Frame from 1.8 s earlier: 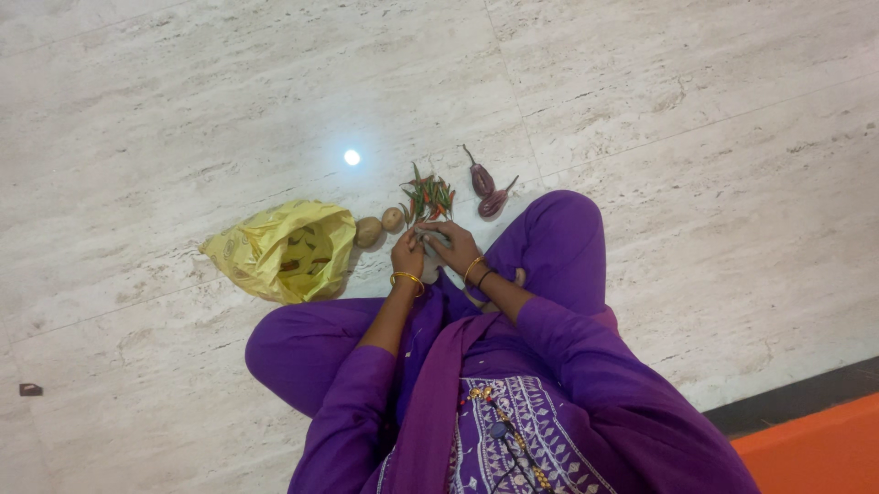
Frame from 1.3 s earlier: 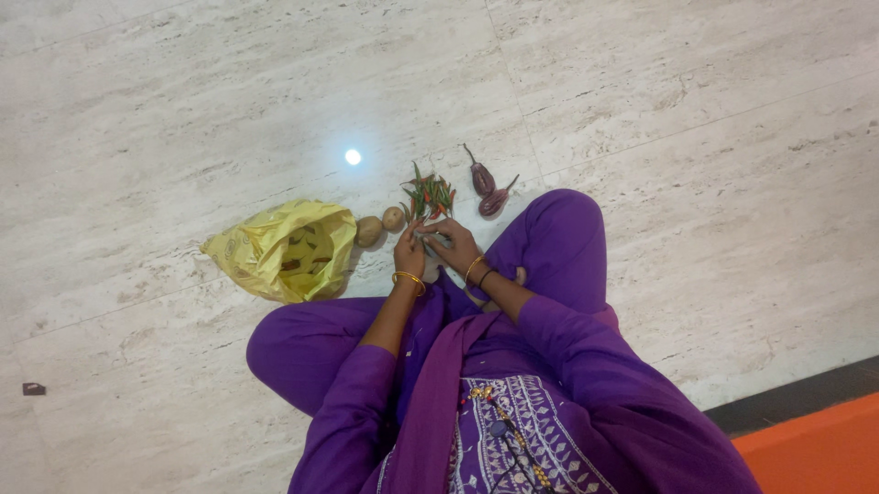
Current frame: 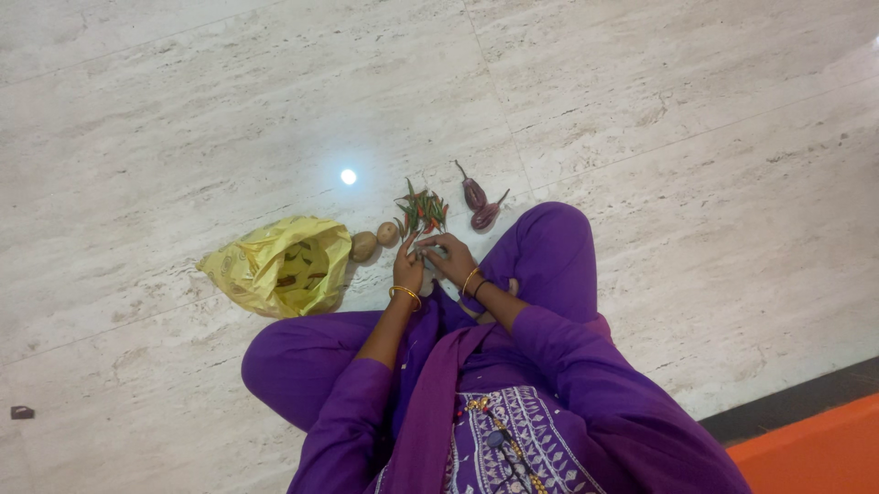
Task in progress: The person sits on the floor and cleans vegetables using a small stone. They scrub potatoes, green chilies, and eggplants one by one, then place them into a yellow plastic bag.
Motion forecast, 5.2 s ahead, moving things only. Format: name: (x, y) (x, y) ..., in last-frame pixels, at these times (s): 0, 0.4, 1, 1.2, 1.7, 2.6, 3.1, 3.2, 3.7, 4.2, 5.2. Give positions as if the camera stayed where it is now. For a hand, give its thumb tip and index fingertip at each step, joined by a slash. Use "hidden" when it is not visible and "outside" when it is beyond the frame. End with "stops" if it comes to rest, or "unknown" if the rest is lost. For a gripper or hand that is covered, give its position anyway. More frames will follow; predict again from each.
handful of green chilies: (418, 255) (420, 256) (413, 254) (414, 253) (417, 253) (403, 227) (407, 225) hidden hidden hidden hidden
left hand: (423, 255)/(415, 233) (426, 259)/(417, 234) (417, 258)/(409, 233) (420, 256)/(413, 232) (422, 259)/(415, 231) (397, 228)/(393, 210) (403, 220)/(394, 197) (392, 216)/(383, 198) (315, 238)/(310, 251) (325, 248)/(309, 262) (326, 255)/(315, 261)
right hand: (426, 253)/(422, 243) (433, 251)/(426, 239) (423, 262)/(416, 246) (424, 258)/(418, 243) (431, 252)/(424, 239) (433, 253)/(432, 240) (432, 264)/(430, 252) (435, 268)/(433, 255) (430, 274)/(424, 262) (428, 279)/(423, 267) (427, 280)/(421, 268)

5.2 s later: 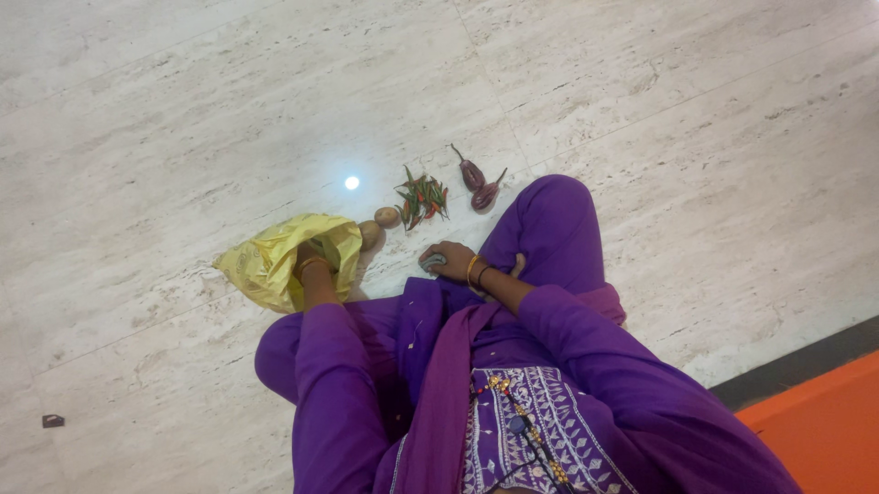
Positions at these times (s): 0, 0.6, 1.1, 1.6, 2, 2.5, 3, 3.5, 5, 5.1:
small grey scrubber: (434, 261) (435, 262) (432, 259) (438, 242) (432, 241) (433, 241) (440, 236) (432, 239) (434, 239) (442, 234)
left hand: (328, 254)/(318, 260) (331, 254)/(324, 253) (361, 257)/(343, 259) (427, 240)/(410, 239) (426, 237)/(405, 224) (423, 235)/(405, 228) (426, 235)/(416, 232) (411, 232)/(407, 233) (422, 240)/(425, 233) (428, 240)/(429, 228)
right hand: (430, 270)/(423, 259) (431, 271)/(423, 260) (429, 268)/(421, 258) (428, 244)/(422, 236) (429, 243)/(421, 236) (431, 237)/(426, 232) (432, 238)/(429, 230) (431, 238)/(427, 231) (425, 242)/(423, 233) (432, 231)/(431, 223)

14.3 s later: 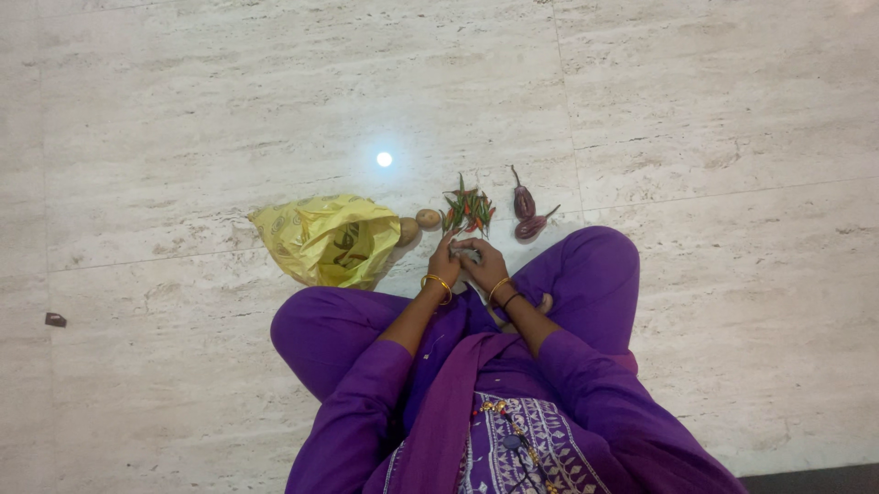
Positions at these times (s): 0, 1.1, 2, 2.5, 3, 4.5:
small grey scrubber: (467, 257) (474, 250) (468, 260) (476, 250) (479, 253) (486, 256)
handful of green chilies: (453, 250) (462, 252) (455, 252) (454, 231) (465, 232) hidden
left hand: (456, 254)/(454, 226) (463, 259)/(461, 230) (456, 257)/(453, 229) (454, 240)/(448, 212) (461, 260)/(465, 217) (361, 255)/(359, 256)
right hand: (461, 256)/(458, 245) (467, 249)/(467, 238) (460, 259)/(459, 246) (471, 248)/(463, 240) (469, 242)/(466, 242) (473, 252)/(477, 250)

